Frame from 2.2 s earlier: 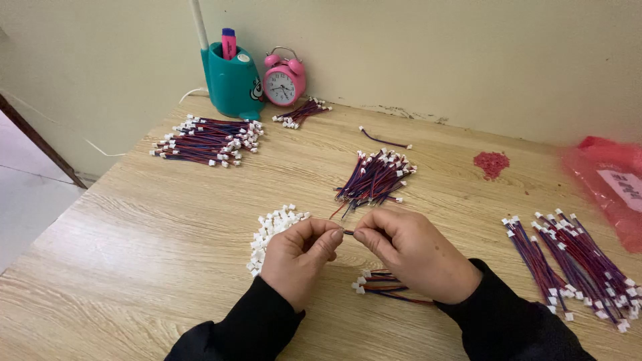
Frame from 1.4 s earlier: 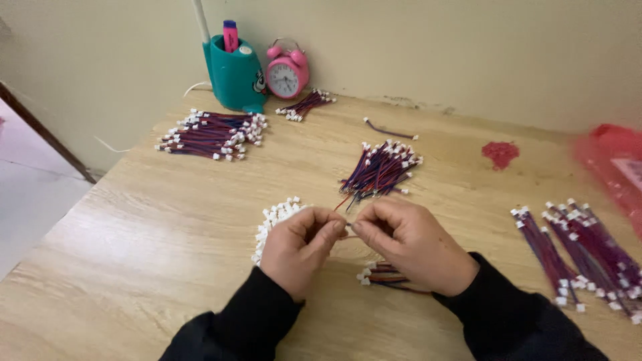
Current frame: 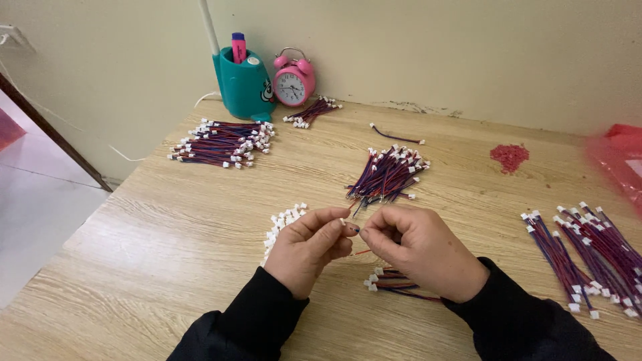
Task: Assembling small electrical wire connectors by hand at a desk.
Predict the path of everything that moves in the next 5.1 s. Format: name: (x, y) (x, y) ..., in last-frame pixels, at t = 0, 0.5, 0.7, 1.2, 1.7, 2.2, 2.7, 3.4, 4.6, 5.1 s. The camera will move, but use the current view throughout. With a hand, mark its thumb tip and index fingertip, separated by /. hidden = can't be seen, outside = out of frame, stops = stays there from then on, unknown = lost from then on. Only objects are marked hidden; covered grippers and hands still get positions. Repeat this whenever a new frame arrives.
small white connector housing: (343, 222) (347, 226) (348, 227) (346, 230) (350, 233) (352, 235) (352, 234) (344, 227) (349, 227) (352, 231)
left hand: (339, 225)/(346, 214) (342, 231)/(342, 224) (342, 231)/(344, 222) (340, 231)/(345, 224) (342, 234)/(345, 225) (345, 234)/(349, 227) (346, 235)/(352, 225) (338, 228)/(340, 220) (339, 227)/(347, 223) (345, 234)/(352, 228)

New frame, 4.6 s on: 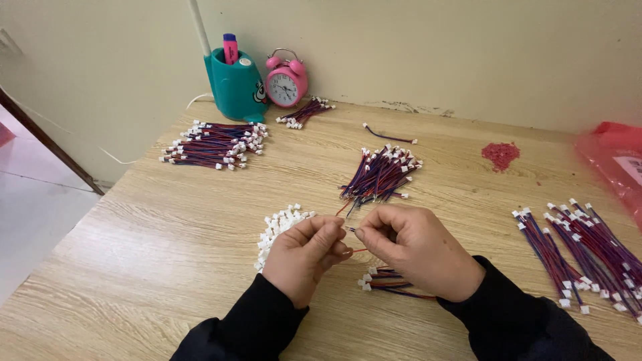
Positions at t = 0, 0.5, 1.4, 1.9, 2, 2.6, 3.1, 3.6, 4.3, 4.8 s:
small white connector housing: (343, 227) (346, 231) (342, 229) (343, 233) (344, 233) (346, 233) (348, 235) (349, 238) (339, 230) (339, 230)
left hand: (332, 226)/(341, 222) (339, 234)/(346, 227) (334, 225)/(339, 225) (335, 234)/(344, 223) (336, 235)/(345, 223) (340, 236)/(339, 222) (341, 239)/(342, 225) (344, 242)/(345, 231) (334, 233)/(333, 221) (334, 233)/(332, 221)
right hand: (361, 232)/(371, 247) (358, 234)/(369, 247) (359, 233)/(368, 247) (360, 238)/(368, 251) (359, 237)/(368, 251) (360, 236)/(370, 250) (363, 240)/(371, 253) (356, 243)/(363, 253) (350, 247)/(351, 242) (352, 238)/(356, 238)

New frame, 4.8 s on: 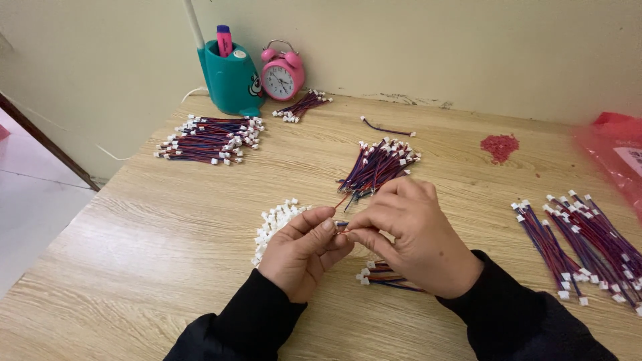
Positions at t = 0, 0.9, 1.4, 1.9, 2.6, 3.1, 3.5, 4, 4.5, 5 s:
red and blue wire pair with white plug: (347, 229) (351, 228) (349, 228) (408, 263) hidden hidden hidden hidden hidden hidden
bundle of red and blue wires: (377, 167) (377, 167) (377, 167) (377, 167) (390, 171) (396, 185) (397, 191) (386, 195) (393, 198) (399, 193)
red and blue wire pair with white plug: hidden hidden hidden hidden hidden hidden hidden hidden (380, 185) (402, 162)
left hand: (331, 227)/(328, 216) (334, 229)/(331, 217) (337, 234)/(333, 220) (368, 256)/(371, 252) (368, 195)/(378, 185) (373, 203)/(382, 199) (372, 206)/(380, 203) (371, 208)/(385, 199) (375, 211)/(383, 202) (396, 163)/(389, 141)
right hand: (348, 232)/(352, 232) (353, 224)/(364, 236) (347, 236)/(357, 236) (423, 176)/(421, 176) (421, 176)/(418, 171) (390, 168)/(394, 159) (396, 174)/(392, 165) (383, 189)/(379, 182) (384, 185)/(382, 184) (428, 155)/(423, 147)

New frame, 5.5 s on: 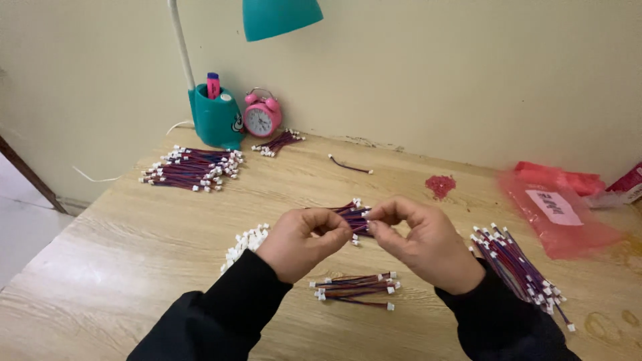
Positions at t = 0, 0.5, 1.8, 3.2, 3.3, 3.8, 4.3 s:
red and blue wire pair with white plug: (359, 226) (336, 245) (318, 273) (327, 280) (325, 277) (329, 284) (329, 284)
small white connector housing: hidden hidden hidden (303, 267) (313, 276) (317, 283) (319, 285)
left hand: (345, 236)/(347, 232) (321, 252)/(320, 250) (299, 279)/(302, 280) (301, 271)/(305, 263) (308, 278)/(312, 270) (311, 288)/(314, 278) (312, 290)/(313, 279)
right hand: (372, 229)/(367, 217) (345, 246)/(338, 239) (319, 275)/(319, 273) (325, 284)/(327, 292) (325, 282)/(330, 290) (331, 284)/(335, 294) (331, 284)/(333, 294)

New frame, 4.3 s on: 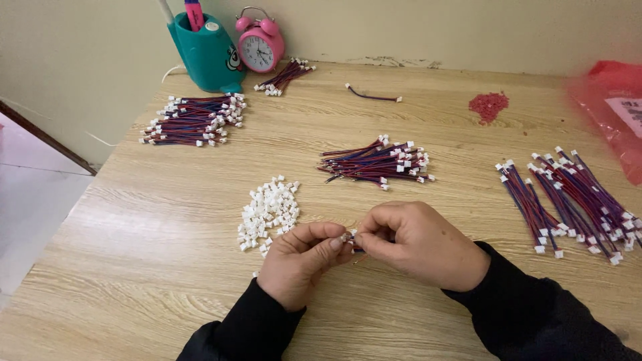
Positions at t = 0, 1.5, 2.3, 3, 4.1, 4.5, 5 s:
red and blue wire pair with white plug: (356, 238) (347, 236) (350, 236) (360, 239) (393, 228) hidden hidden
red and blue wire pair with white plug: hidden hidden hidden hidden hidden (374, 143) (379, 183)
left hand: (338, 244)/(338, 232) (334, 237)/(335, 227) (333, 240)/(336, 231) (342, 242)/(344, 236) (341, 240)/(351, 233) (326, 197)/(327, 179) (371, 194)/(374, 198)
right hand: (359, 239)/(362, 250) (348, 243)/(347, 242) (356, 240)/(363, 244) (356, 244)/(355, 239) (385, 161)/(387, 164) (405, 127)/(405, 133) (386, 174)/(389, 183)

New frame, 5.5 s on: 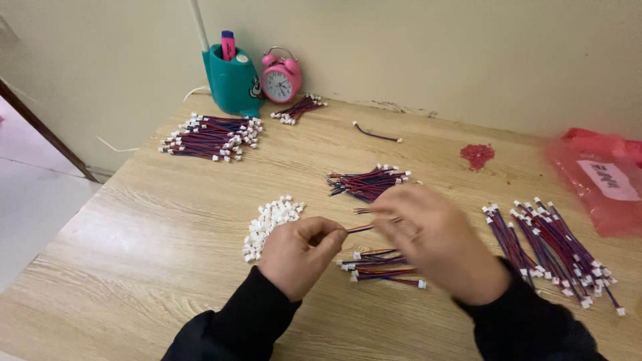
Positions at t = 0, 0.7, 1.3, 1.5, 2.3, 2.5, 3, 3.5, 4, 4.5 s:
red and blue wire pair with white plug: (359, 229) (342, 232) (347, 228) (345, 239) (341, 243) (340, 244) (340, 245) (344, 255) (344, 258) (339, 268)
small white connector housing: (258, 286) (258, 286) (258, 286) (258, 286) (258, 286) (258, 286) (258, 286) (258, 286) (255, 278) (294, 264)
left hand: (342, 233)/(344, 240) (333, 234)/(335, 234) (334, 234)/(335, 234) (335, 240)/(337, 237) (328, 243)/(332, 244) (327, 243)/(333, 245) (325, 245)/(331, 245) (242, 264)/(244, 255) (261, 281)/(259, 273) (290, 265)/(289, 266)
right hand: (374, 222)/(367, 210) (350, 233)/(358, 247) (353, 228)/(356, 236) (346, 241)/(346, 249) (344, 244)/(350, 256) (343, 246)/(350, 257) (343, 246)/(350, 259) (342, 249)/(349, 263) (344, 254)/(345, 265) (337, 264)/(346, 278)

